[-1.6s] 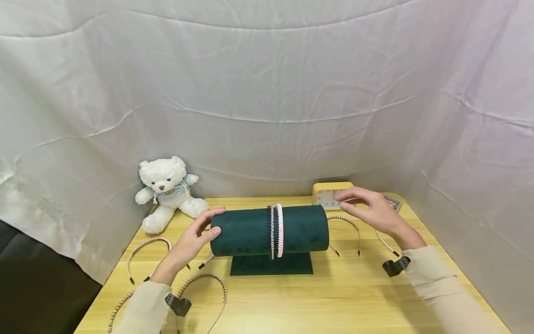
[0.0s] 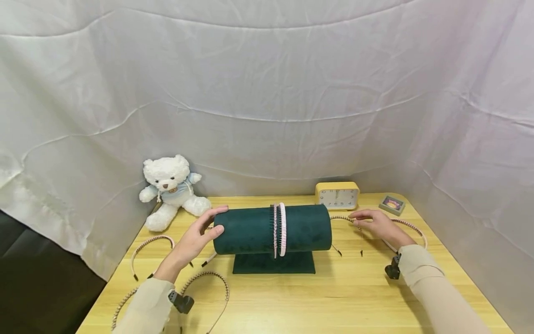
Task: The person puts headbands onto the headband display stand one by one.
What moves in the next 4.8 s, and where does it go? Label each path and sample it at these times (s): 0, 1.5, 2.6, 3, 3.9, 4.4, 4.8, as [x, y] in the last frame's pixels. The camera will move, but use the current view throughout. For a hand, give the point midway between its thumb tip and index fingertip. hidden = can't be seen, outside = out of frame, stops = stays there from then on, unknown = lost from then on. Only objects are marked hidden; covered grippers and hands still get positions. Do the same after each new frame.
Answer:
thin pink and black braided headband: [345, 219] [349, 221] [352, 223] [353, 226] [358, 224] [361, 227] [362, 229]
right hand: [352, 219] [354, 221] [357, 222] [355, 225] [361, 223] [362, 225] [362, 227]

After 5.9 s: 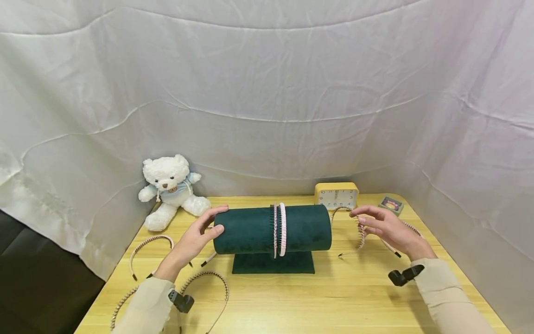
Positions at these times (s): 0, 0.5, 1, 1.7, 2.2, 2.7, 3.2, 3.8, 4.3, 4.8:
thin pink and black braided headband: [357, 220] [350, 216] [341, 223] [333, 225] [328, 226] [324, 225] [313, 225] [303, 226] [298, 226] [296, 227]
right hand: [357, 217] [350, 213] [340, 216] [333, 215] [330, 214] [325, 214] [314, 214] [303, 216] [298, 217] [297, 217]

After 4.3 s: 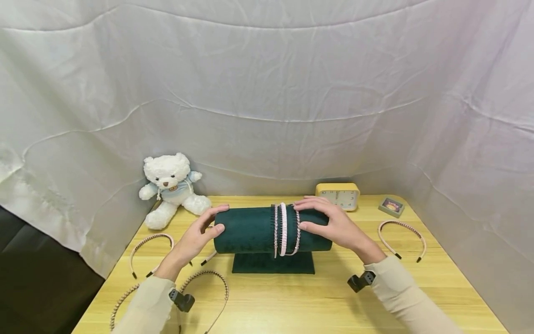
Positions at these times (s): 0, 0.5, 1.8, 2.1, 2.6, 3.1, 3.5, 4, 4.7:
wide pink toothed headband: [400, 223] [400, 223] [400, 223] [400, 223] [400, 223] [399, 223] [391, 227] [376, 229] [386, 231]
right hand: [299, 217] [298, 217] [367, 208] [378, 215] [383, 227] [381, 237] [372, 244] [368, 239] [401, 229]

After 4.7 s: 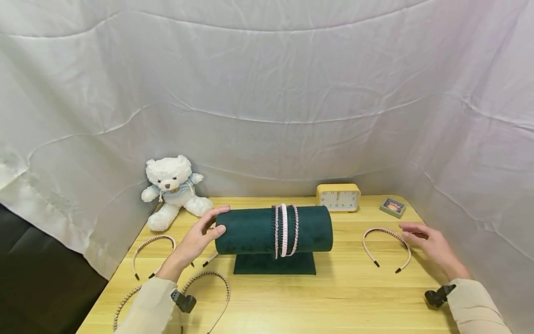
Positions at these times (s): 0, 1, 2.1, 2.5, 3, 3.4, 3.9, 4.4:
wide pink toothed headband: [387, 231] [388, 233] [388, 235] [388, 239] [388, 235] [389, 232] [386, 225] [379, 221]
right hand: [402, 230] [397, 242] [396, 241] [393, 244] [393, 239] [393, 237] [388, 227] [378, 218]

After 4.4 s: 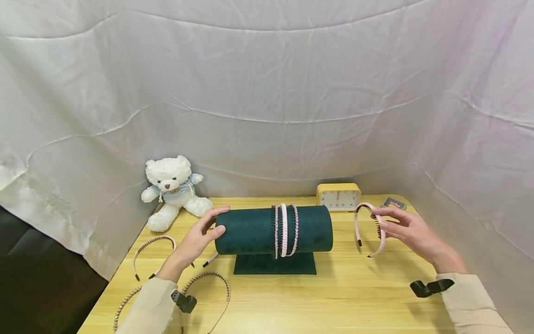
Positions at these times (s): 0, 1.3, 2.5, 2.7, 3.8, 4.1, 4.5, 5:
wide pink toothed headband: [379, 221] [345, 225] [331, 226] [327, 227] [325, 227] [320, 227] [312, 227] [311, 227]
right hand: [378, 218] [347, 220] [332, 223] [331, 224] [328, 218] [322, 218] [313, 219] [316, 216]

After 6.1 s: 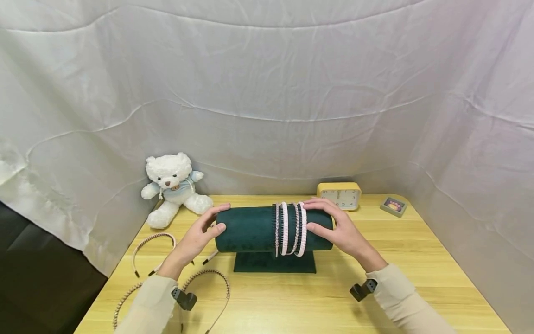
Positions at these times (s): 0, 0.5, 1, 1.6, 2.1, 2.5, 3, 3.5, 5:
wide pink toothed headband: [305, 226] [333, 229] stops
green velvet headband display stand: [275, 234] [275, 234] [274, 234] [287, 235] [300, 236] stops
left hand: [229, 215] [229, 215] [228, 215] [241, 216] [254, 217] [241, 215] [210, 234] [195, 260] [197, 273]
right hand: [307, 215] [315, 212] [322, 215] [335, 216] [349, 217] stops

